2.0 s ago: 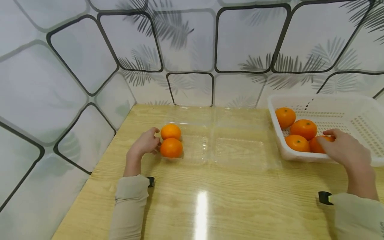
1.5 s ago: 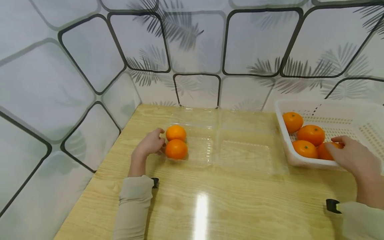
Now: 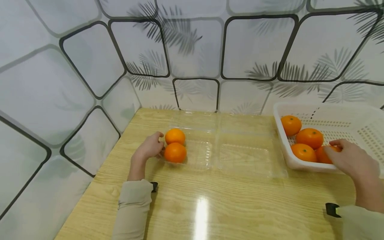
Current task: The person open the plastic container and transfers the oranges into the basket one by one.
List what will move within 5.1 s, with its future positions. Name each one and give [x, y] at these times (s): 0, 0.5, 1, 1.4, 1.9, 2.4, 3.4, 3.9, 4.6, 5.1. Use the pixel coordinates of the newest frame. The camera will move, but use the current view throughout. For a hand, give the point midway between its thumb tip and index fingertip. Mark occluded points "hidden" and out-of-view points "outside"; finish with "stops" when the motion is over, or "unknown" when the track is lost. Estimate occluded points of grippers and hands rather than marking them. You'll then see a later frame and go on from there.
right hand: [331, 146] [331, 146] [330, 146] [329, 145] [329, 145] [330, 145] [332, 144] [332, 144] [345, 140] [354, 136]

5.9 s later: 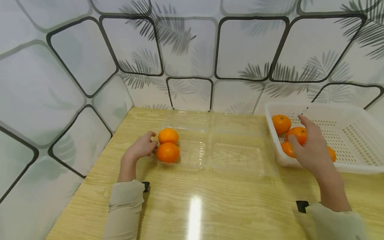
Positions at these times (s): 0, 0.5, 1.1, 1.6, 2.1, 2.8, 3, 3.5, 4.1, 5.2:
dark orange mandarin: [169, 153] [169, 153] [169, 153] [169, 153] [169, 153] [166, 151] [166, 151] [169, 151] [177, 150] [193, 135]
right hand: [296, 124] [264, 128] [232, 133] [204, 136] [187, 138] [161, 140] [161, 140] [165, 143] [173, 144] [190, 134]

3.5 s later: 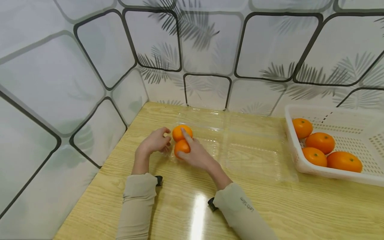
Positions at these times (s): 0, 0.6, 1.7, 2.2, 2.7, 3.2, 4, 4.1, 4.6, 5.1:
dark orange mandarin: [184, 149] [191, 147] [209, 134] [228, 128] [253, 125] [284, 128] [339, 131] [345, 131] [351, 133] [355, 135]
right hand: [181, 140] [188, 142] [207, 133] [226, 127] [251, 121] [283, 123] [342, 124] [348, 124] [354, 127] [356, 129]

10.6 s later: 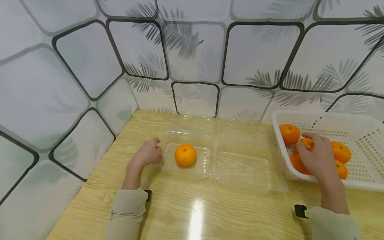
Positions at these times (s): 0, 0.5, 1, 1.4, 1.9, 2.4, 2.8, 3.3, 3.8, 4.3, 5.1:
right hand: [300, 138] [302, 137] [300, 137] [300, 137] [299, 137] [294, 133] [282, 132] [245, 132] [208, 142] [184, 147] [182, 154]

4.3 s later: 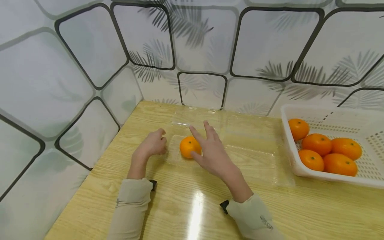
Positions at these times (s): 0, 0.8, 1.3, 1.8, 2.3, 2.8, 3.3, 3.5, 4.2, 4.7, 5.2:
light orange mandarin: [190, 147] [190, 147] [191, 147] [191, 148] [192, 149] [192, 150] [194, 150] [194, 150] [191, 145] [194, 139] [197, 138]
right hand: [190, 140] [187, 147] [187, 148] [188, 149] [188, 151] [187, 151] [187, 150] [187, 150] [183, 144] [187, 136] [193, 132]

